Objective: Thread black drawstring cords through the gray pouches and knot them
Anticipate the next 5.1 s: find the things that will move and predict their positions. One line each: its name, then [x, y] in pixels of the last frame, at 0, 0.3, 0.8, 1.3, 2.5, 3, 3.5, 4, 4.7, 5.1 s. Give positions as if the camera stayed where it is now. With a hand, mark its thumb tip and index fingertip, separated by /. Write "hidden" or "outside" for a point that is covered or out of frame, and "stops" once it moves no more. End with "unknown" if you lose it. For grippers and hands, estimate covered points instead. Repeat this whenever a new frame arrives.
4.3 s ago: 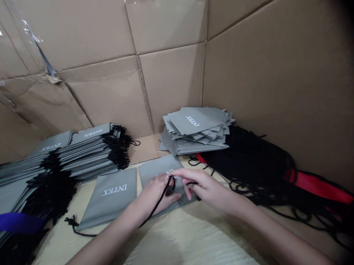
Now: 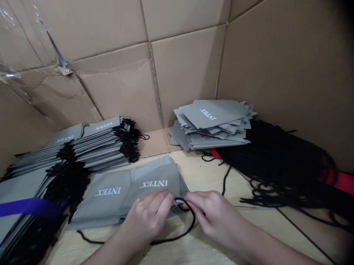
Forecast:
gray INTEX pouch: [153, 188] [156, 191] [151, 190] [145, 180] [163, 185] [179, 139] [171, 148] [161, 168] [162, 174] [162, 178]
black drawstring cord: [189, 230] [191, 232] [189, 224] [169, 207] [190, 204] [210, 202] [218, 200] [200, 189] [198, 190] [200, 193]
thin metal threading needle with white tip: [180, 202] [180, 204] [180, 201] [186, 179] [191, 177] hidden hidden hidden hidden hidden
left hand: [166, 205]/[173, 197] [168, 203]/[175, 205] [165, 202]/[172, 207] [154, 184]/[159, 187] [183, 181]/[184, 168] [207, 180]/[199, 178] [194, 184]/[196, 192] [137, 164]/[136, 168] [143, 168]/[142, 172] [145, 172]/[143, 177]
right hand: [191, 201]/[188, 213] [194, 208]/[181, 209] [197, 203]/[191, 208] [204, 175]/[202, 181] [196, 178]/[189, 176] [214, 152]/[201, 144] [212, 151]/[211, 165] [198, 170]/[191, 170] [202, 175]/[195, 178] [195, 176]/[194, 182]

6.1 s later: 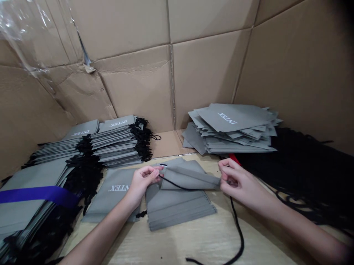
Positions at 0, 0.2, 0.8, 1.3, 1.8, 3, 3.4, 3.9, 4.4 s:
gray INTEX pouch: [185, 177] [186, 177] [186, 181] [193, 188] [193, 196] [192, 189] [192, 189] [193, 189] [188, 186]
black drawstring cord: [232, 206] [233, 207] [234, 212] [246, 216] [249, 217] [247, 215] [247, 215] [249, 215] [243, 213]
thin metal threading needle with white tip: [165, 167] [164, 168] [164, 174] [168, 186] hidden [165, 179] [162, 181] [166, 182] hidden
left hand: [160, 171]/[159, 175] [158, 168]/[156, 173] [163, 172]/[163, 177] [168, 183]/[165, 187] [175, 192]/[164, 199] [170, 182]/[168, 178] [160, 180]/[162, 182] [163, 180]/[161, 178] [161, 185]/[166, 182]
right hand: [222, 183]/[227, 186] [223, 183]/[230, 185] [223, 188]/[229, 187] [228, 187]/[233, 185] [228, 188]/[234, 186] [222, 186]/[229, 185] [222, 185]/[229, 185] [224, 184]/[230, 185] [213, 180]/[223, 187]

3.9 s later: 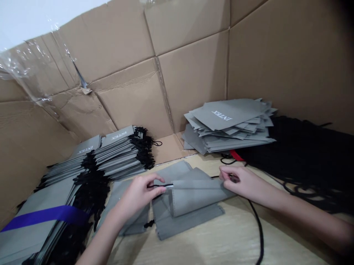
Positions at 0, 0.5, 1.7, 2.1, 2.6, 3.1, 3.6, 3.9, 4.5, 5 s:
gray INTEX pouch: [196, 191] [191, 190] [191, 180] [193, 187] [196, 190] [195, 192] [194, 196] [194, 193] [194, 200] [157, 201]
black drawstring cord: [254, 212] [248, 210] [176, 197] [172, 204] [172, 205] [172, 207] [179, 210] [173, 206] [172, 237] [214, 197]
thin metal threading needle with white tip: [170, 188] hidden [165, 179] [165, 184] [164, 187] [165, 190] [167, 191] [165, 184] [190, 178] [211, 173]
left hand: [165, 186]/[163, 184] [164, 192]/[169, 187] [161, 177]/[165, 185] [164, 182]/[167, 188] [162, 186]/[167, 192] [163, 190]/[160, 200] [163, 185]/[163, 198] [144, 165]/[150, 175] [179, 194]/[174, 207] [145, 194]/[138, 205]
right hand: [227, 182]/[233, 183] [214, 180]/[226, 185] [217, 174]/[230, 182] [214, 177]/[226, 185] [212, 180]/[228, 188] [212, 180]/[228, 188] [211, 183]/[228, 190] [213, 181]/[229, 189] [214, 184]/[221, 183] [239, 152]/[234, 152]

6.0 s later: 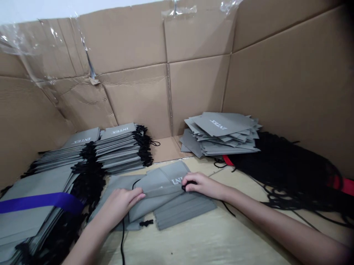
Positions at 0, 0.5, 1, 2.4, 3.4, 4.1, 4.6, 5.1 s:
gray INTEX pouch: [155, 193] [154, 193] [150, 192] [144, 194] [147, 191] [148, 191] [151, 193] [152, 193]
black drawstring cord: [188, 184] [186, 184] [181, 182] [182, 185] [183, 179] [186, 187] [181, 192] [180, 192]
thin metal threading needle with white tip: [217, 172] [217, 172] [217, 172] [217, 172] hidden [203, 186] [197, 189] [197, 190]
left hand: [143, 193]/[138, 201] [141, 194]/[137, 202] [140, 193]/[137, 202] [135, 190]/[124, 203] [147, 191]/[156, 180] [173, 189]/[168, 197] [174, 192]/[170, 201] [175, 193]/[171, 201]
right hand: [182, 187]/[181, 188] [183, 189]/[184, 185] [184, 179]/[180, 182] [181, 187]/[179, 186] [205, 175]/[205, 169] [209, 183]/[210, 188] [210, 184]/[206, 188] [209, 187]/[205, 189]

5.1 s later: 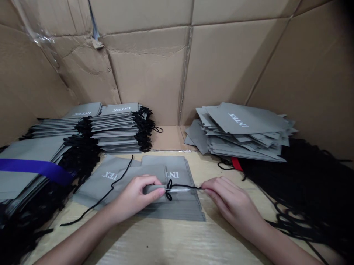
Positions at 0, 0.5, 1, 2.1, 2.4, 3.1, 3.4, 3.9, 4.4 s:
black drawstring cord: [171, 188] [170, 189] [176, 192] [177, 197] [178, 196] [176, 192] [174, 195] [173, 203] [172, 203]
thin metal threading needle with white tip: [191, 191] [191, 195] [210, 201] [207, 205] [209, 205] [210, 201] [208, 204] [207, 210] [207, 209]
left hand: [165, 188]/[159, 195] [163, 187]/[158, 196] [168, 196]/[165, 205] [169, 198]/[168, 200] [170, 202]/[164, 201] [168, 196]/[166, 196] [166, 195]/[163, 203] [162, 193]/[164, 205] [163, 192]/[164, 205]
right hand: [207, 190]/[202, 191] [214, 198]/[201, 199] [202, 200]/[189, 198] [203, 206]/[188, 200] [201, 205]/[189, 198] [203, 202]/[191, 196] [200, 205]/[190, 199] [201, 211]/[189, 205] [199, 209]/[188, 202]

